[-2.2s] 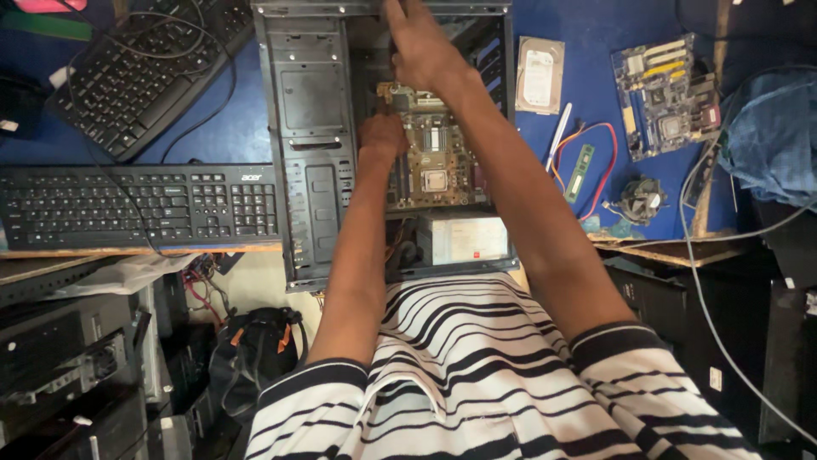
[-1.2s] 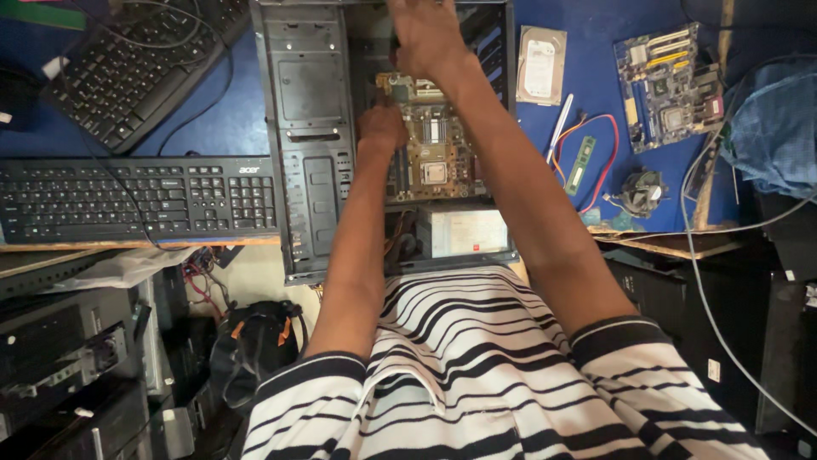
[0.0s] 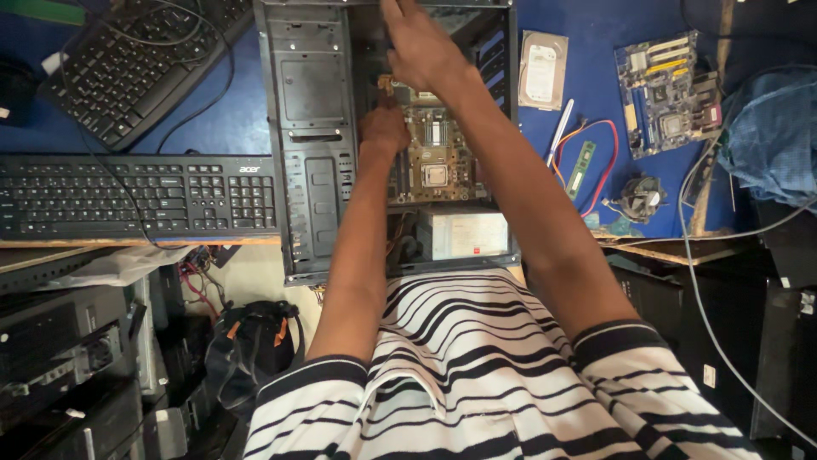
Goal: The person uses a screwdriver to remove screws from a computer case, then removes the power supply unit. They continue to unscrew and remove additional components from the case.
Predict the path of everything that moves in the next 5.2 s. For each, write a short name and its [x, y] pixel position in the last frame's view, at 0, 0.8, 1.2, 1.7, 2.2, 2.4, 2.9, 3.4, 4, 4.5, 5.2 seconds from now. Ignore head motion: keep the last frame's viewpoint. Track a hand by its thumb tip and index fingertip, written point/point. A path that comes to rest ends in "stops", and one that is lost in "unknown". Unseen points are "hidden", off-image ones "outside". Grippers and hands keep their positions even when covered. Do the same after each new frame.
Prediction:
screwdriver with a red and blue handle: [388, 31] [480, 43] [489, 58] [491, 51] [488, 54] [486, 55] [484, 57] [485, 59] [486, 58] [478, 49] [474, 51]
left hand: [400, 129]/[386, 95] [400, 111]/[392, 106] [408, 125]/[393, 110] [490, 80]/[491, 48] [487, 74]/[491, 42] [482, 74]/[486, 46] [478, 75]/[484, 55] [478, 77]/[483, 56] [481, 74]/[486, 51] [477, 76]/[483, 54] [480, 74]/[478, 64]
right hand: [392, 54]/outside [473, 49]/[489, 10] [502, 57]/[512, 23] [492, 52]/[505, 27] [498, 60]/[500, 32] [495, 62]/[498, 38] [497, 62]/[496, 35] [498, 62]/[497, 31] [497, 65]/[497, 36] [475, 53]/[499, 53] [473, 53]/[490, 57]

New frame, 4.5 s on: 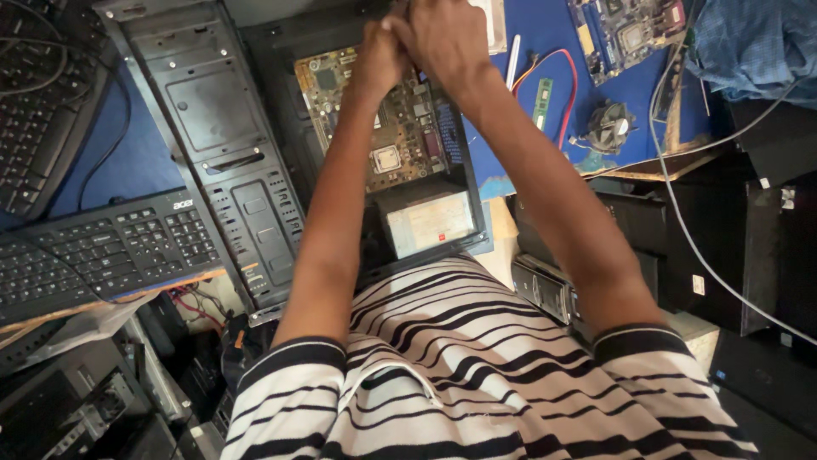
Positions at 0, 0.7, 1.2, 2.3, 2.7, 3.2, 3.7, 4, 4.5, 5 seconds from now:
left hand: [410, 42]/[409, 14] [412, 38]/[408, 26] [411, 41]/[415, 31] [415, 43]/[417, 28] [413, 46]/[419, 31] [412, 51]/[416, 40] [411, 54]/[412, 43] [410, 48]/[411, 33] [406, 47]/[407, 34] [407, 52]/[405, 44]
right hand: [394, 22]/[423, 14] [394, 20]/[416, 20] [405, 38]/[414, 20] [420, 46]/[414, 17] [405, 34]/[418, 15] [403, 28]/[425, 3] [392, 33]/outside [416, 34]/outside [401, 30]/outside [399, 39]/outside

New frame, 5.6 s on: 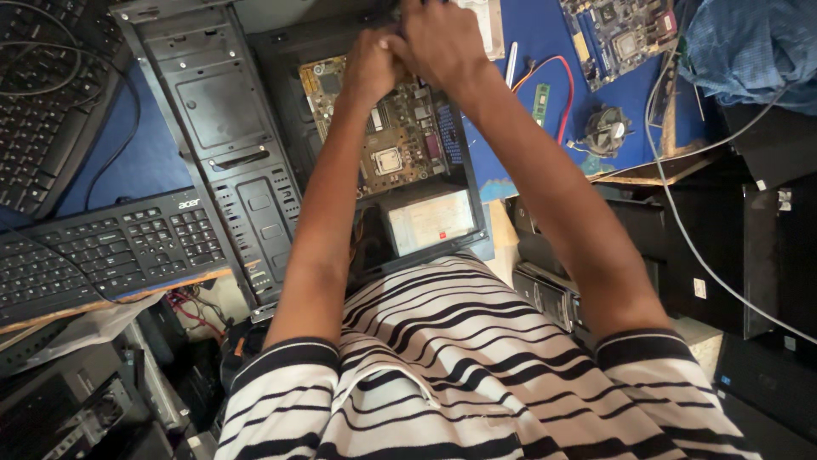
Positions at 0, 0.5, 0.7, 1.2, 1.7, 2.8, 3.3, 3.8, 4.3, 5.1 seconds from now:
left hand: [406, 59]/[405, 45] [405, 62]/[403, 50] [405, 61]/[404, 52] [403, 55]/[401, 46] [398, 55]/[395, 42] [407, 50]/[407, 26] [410, 50]/[410, 27] [408, 50]/[407, 30] stops
right hand: [391, 44]/[414, 10] [401, 56]/[405, 25] [402, 42]/[406, 15] [392, 45]/[408, 9] [386, 48]/[401, 7] [406, 44]/outside [414, 51]/outside [412, 47]/[402, 17] [403, 37]/[411, 16] [402, 66]/[398, 40]

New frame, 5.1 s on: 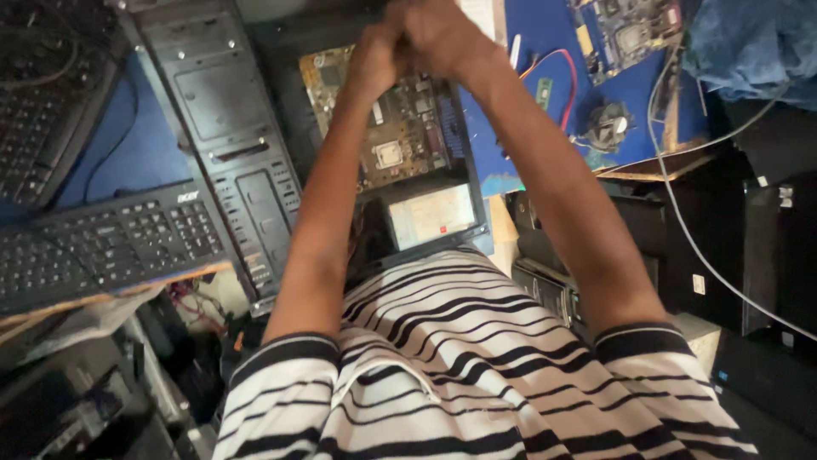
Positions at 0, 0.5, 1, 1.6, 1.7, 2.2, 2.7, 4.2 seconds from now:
left hand: [412, 51]/[411, 32] [408, 47]/[408, 28] [386, 79]/[381, 37] [391, 83]/[377, 44] [394, 81]/[372, 38] [397, 85]/[374, 35] [389, 85]/[392, 48] [391, 79]/[394, 52]
right hand: [407, 62]/[403, 36] [404, 35]/[415, 9] [405, 34]/outside [402, 36]/[420, 5] unknown

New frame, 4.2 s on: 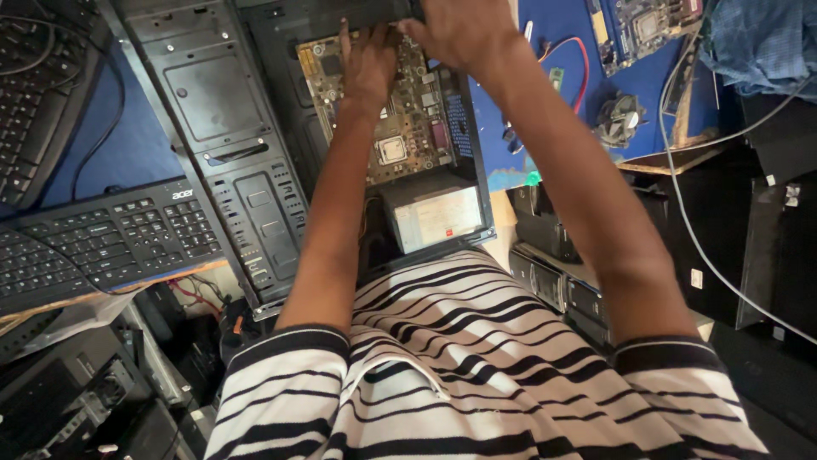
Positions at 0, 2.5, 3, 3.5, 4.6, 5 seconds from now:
screwdriver with a red and blue handle: [416, 10] hidden hidden [418, 20] [451, 168] [450, 168]
left hand: [393, 62]/[396, 32] [389, 57]/[393, 44] [393, 62]/[395, 40] [385, 74]/[381, 32] [394, 100]/[369, 101] [395, 100]/[369, 102]

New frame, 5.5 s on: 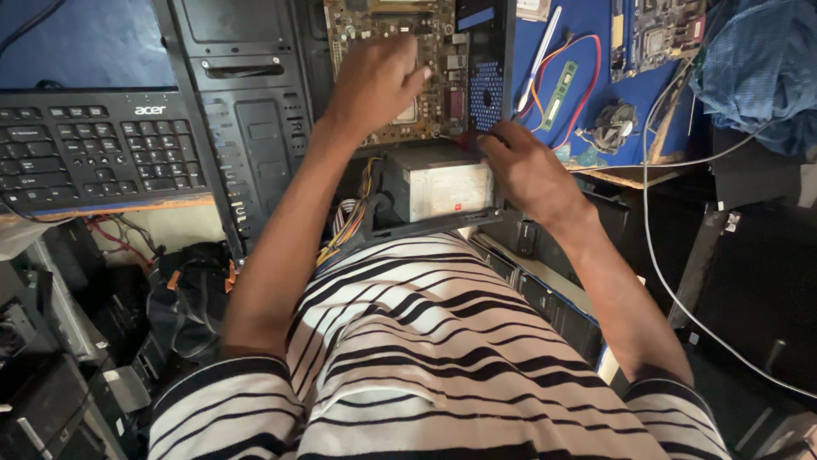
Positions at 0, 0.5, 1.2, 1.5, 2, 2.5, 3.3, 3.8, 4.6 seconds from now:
left hand: [428, 71]/[404, 65] [460, 152]/[476, 136] [460, 152]/[475, 137] [460, 151]/[474, 136] [467, 151]/[481, 138] [465, 149]/[476, 136] [465, 146]/[478, 136] [464, 144]/[479, 134] [468, 147]/[486, 132]
right hand: [491, 165]/[482, 141] [490, 161]/[481, 138] [489, 159]/[485, 137] [490, 159]/[483, 140] [474, 149]/[493, 132] [476, 157]/[507, 129] [492, 157]/[489, 130] [478, 146]/[495, 127] [493, 164]/[481, 134]

